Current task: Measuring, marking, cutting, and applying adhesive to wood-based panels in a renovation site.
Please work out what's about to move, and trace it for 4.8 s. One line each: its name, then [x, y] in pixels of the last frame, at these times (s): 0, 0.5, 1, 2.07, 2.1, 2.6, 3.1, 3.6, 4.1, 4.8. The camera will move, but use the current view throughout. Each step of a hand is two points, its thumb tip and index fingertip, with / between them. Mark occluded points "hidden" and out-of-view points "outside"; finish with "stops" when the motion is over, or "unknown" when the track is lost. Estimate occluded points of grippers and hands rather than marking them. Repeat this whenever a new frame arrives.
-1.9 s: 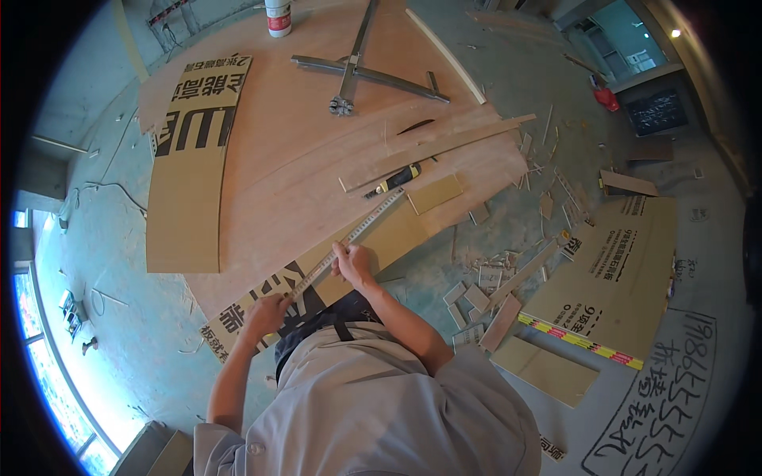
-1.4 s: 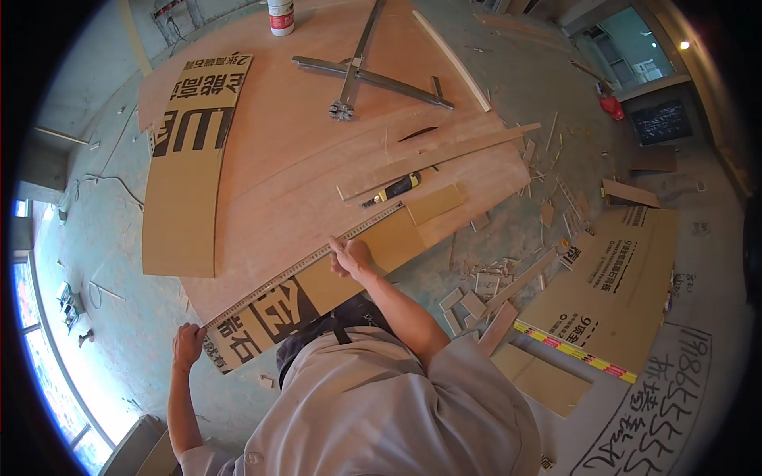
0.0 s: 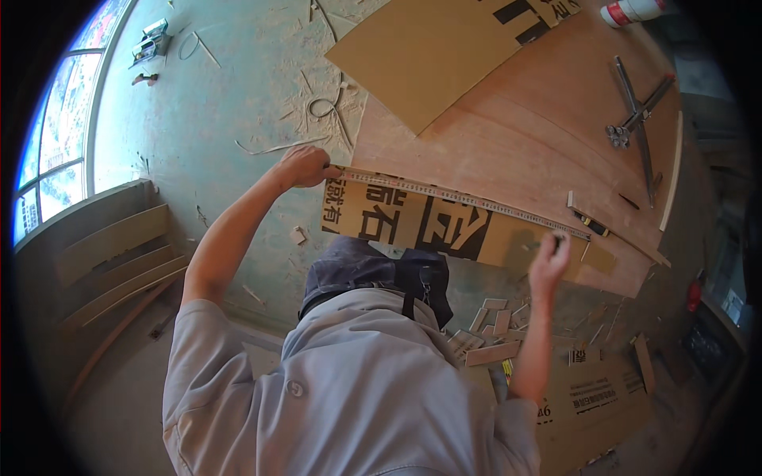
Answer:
yellow tape measure: [441, 194] [378, 181] [361, 179] [419, 203] [428, 212] [443, 229] [464, 231] [428, 226] [377, 208] [371, 205]
green pencil: [556, 242] [403, 168] [390, 167] [450, 245] [451, 255] [448, 240] [469, 252] [451, 250] [396, 227] [391, 227]
narrow tan board with black characters: [458, 230] [458, 230] [458, 230] [458, 230] [458, 230] [469, 211] [482, 208] stops
left hand: [338, 174]/[318, 173] [339, 175]/[321, 172] [340, 176]/[321, 172] [344, 187]/[337, 184] [344, 193]/[337, 190] [321, 211]/[311, 208] [346, 203]/[339, 199] [354, 200]/[346, 193] [350, 197]/[345, 191] [348, 198]/[344, 191]
right hand: [548, 231]/[546, 235] [390, 158]/[389, 173] [371, 165]/[380, 172] [446, 217]/[429, 232] [448, 234]/[429, 248] [447, 233]/[426, 242] [469, 241]/[450, 244] [447, 239]/[438, 243] [388, 220]/[388, 219] [382, 221]/[384, 218]

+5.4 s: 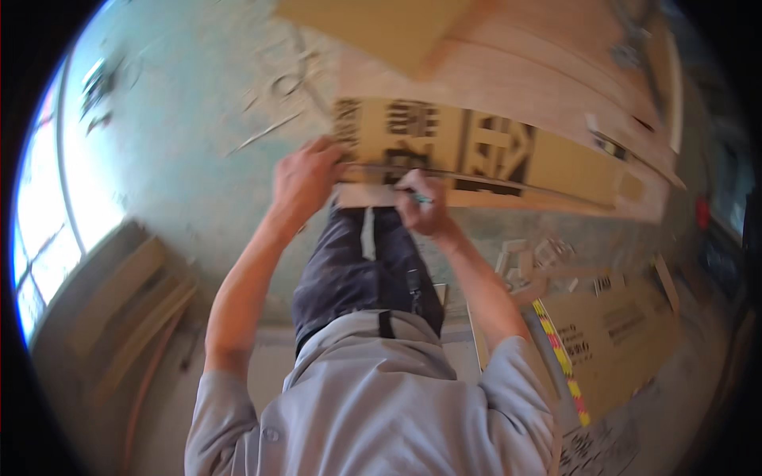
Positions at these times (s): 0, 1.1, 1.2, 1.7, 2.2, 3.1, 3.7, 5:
yellow tape measure: [387, 168] [474, 144] [471, 144] [482, 130] [402, 118] [360, 119] [402, 193] [522, 108]
green pencil: [418, 196] hidden hidden hidden [448, 132] [389, 96] hidden hidden
left hand: [337, 163]/[331, 157] [310, 133]/[297, 132] [303, 135]/[290, 134] [328, 123]/[313, 120] [338, 117]/[317, 116] [336, 119]/[315, 113] [361, 194]/[342, 189] [534, 125]/[516, 100]
right hand: [398, 189]/[398, 189] [452, 170]/[454, 157] [433, 181]/[433, 164] [419, 183]/[425, 162] [431, 125]/[424, 130] [372, 96]/[385, 106] [441, 175]/[440, 171] [498, 88]/[496, 73]

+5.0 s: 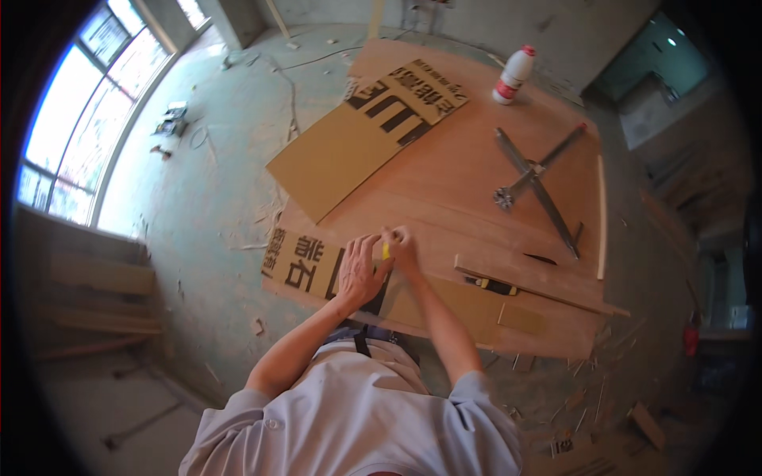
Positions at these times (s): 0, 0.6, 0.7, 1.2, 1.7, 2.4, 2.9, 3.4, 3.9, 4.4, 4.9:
yellow tape measure: [387, 250] [429, 224] stops
narrow tan board with black characters: [387, 294] [387, 294] [361, 279] [331, 281] [350, 244] [334, 285] [332, 294] stops
long wooden strip: [545, 288] [545, 288] [545, 288] [545, 288] [545, 288] [538, 286] [392, 322] [371, 341] [406, 330] stops
left hand: [380, 257]/[366, 240] [311, 305]/[318, 311] [331, 301]/[340, 308] [300, 290]/[312, 285] [310, 229]/[300, 231] [338, 264]/[332, 246] [331, 243]/[341, 244] [339, 262]/[342, 263] [389, 249]/[387, 239] stops
right hand: [377, 238]/[386, 229] [368, 252]/[377, 228] [356, 267]/[365, 243] [315, 267]/[336, 266] [408, 285]/[414, 280] [540, 293]/[542, 271] [402, 351]/[414, 330] [373, 365]/[386, 347] [399, 346]/[416, 329] stops

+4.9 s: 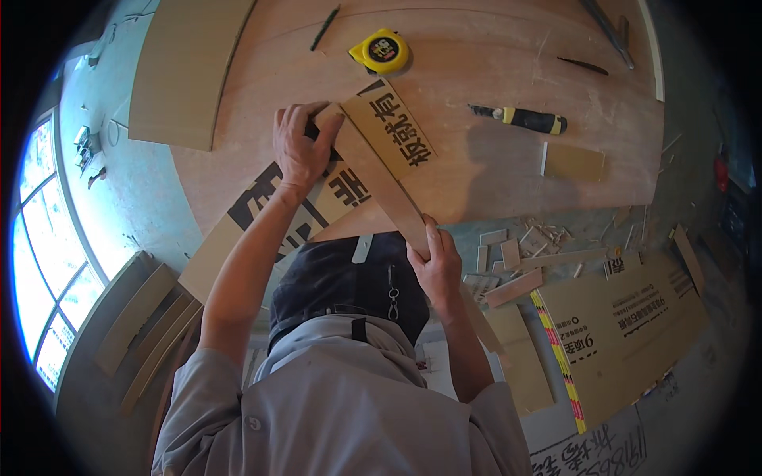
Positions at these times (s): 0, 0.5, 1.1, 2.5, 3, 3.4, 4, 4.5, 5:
long wooden strip: [414, 232] [415, 226] [430, 245] [379, 192] [365, 188] [382, 197] [372, 195] [380, 210] [439, 263]
black and yellow utility knife: [523, 118] [523, 118] [523, 118] [378, 123] [357, 124] [408, 184] [366, 125] [375, 143] [438, 221]
left hand: [337, 119]/[325, 106] [337, 119]/[323, 110] [362, 174]/[336, 119] [367, 181]/[324, 115] [359, 159]/[330, 122] [373, 186]/[329, 121] [366, 167]/[332, 118] [369, 171]/[331, 113] [378, 170]/[342, 108]
right hand: [413, 244]/[428, 216] [413, 245]/[427, 217] [417, 241]/[432, 212] [381, 136]/[395, 144] [363, 144]/[371, 143] [409, 205]/[410, 200] [376, 144]/[385, 140] [382, 160]/[388, 163] [410, 238]/[435, 222]

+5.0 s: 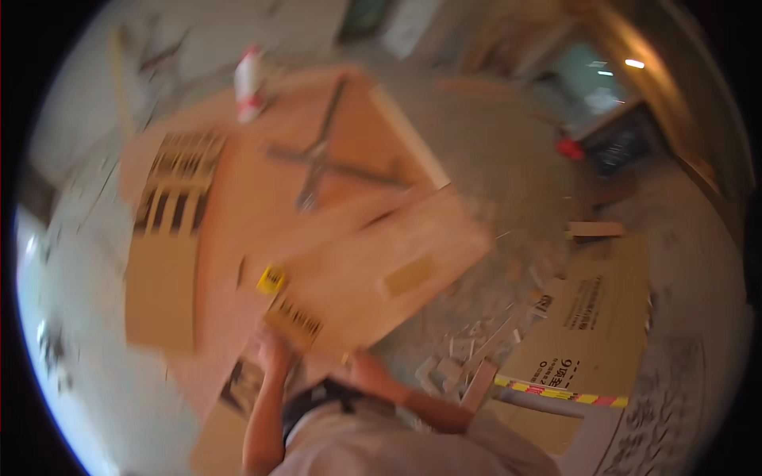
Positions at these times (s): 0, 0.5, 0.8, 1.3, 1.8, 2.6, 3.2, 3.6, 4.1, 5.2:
narrow tan board with black characters: [246, 381] [246, 381] [246, 381] [266, 388] [265, 388] [262, 385] [241, 387] stops
long wooden strip: [357, 375] [404, 322] [426, 266] [416, 269] [406, 275] stops
black and yellow utility knife: [349, 358] [395, 314] [400, 269] [377, 286] [381, 297] [381, 297] [381, 297] [374, 301] [382, 317] [345, 359]
small tan board offcut: hidden hidden hidden hidden hidden [298, 340] [326, 333] [339, 337] stops
left hand: [304, 351]/[267, 319] [273, 340]/[236, 318] [279, 359]/[251, 343] [278, 363]/[258, 364] [293, 336]/[279, 339] [267, 399]/[250, 392] [276, 382]/[263, 378] [277, 383]/[265, 376] [294, 376]/[277, 376] [292, 372]/[275, 371]
right hand: [339, 376]/[350, 362] [395, 319]/[398, 306] [395, 266]/[390, 256] [372, 288]/[371, 279] [340, 322]/[328, 331] [304, 321]/[302, 326] [328, 320]/[328, 320] [387, 301]/[386, 287] [390, 330]/[389, 324] [345, 367]/[351, 362]

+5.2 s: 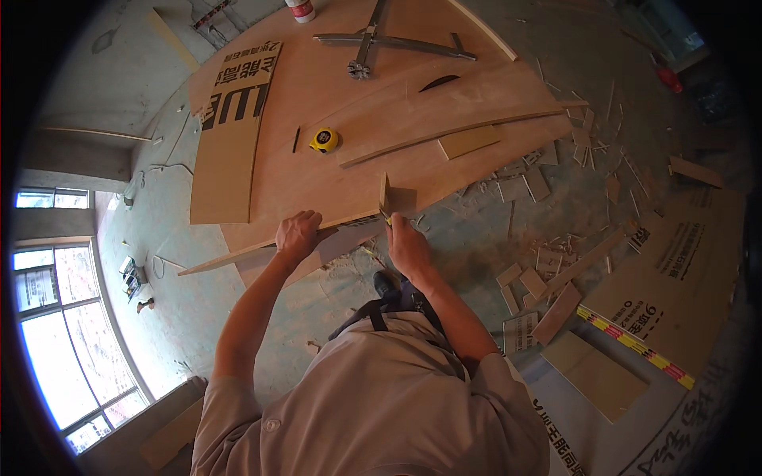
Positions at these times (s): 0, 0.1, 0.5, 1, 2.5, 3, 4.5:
narrow tan board with black characters: [280, 242] [281, 241] [279, 242] [286, 245] [286, 242] [282, 240] [276, 264]
black and yellow utility knife: [388, 219] [388, 221] [386, 224] [393, 226] [378, 238] [368, 237] [341, 185]
left hand: [332, 231]/[314, 228] [333, 231]/[314, 229] [331, 233]/[313, 231] [326, 242]/[308, 238] [318, 243]/[304, 238] [319, 242]/[304, 237] [269, 261]/[269, 254]
right hand: [387, 227]/[395, 224] [387, 228]/[395, 225] [392, 236]/[395, 225] [398, 242]/[401, 234] [382, 254]/[384, 249] [373, 251]/[378, 250] [326, 173]/[326, 185]

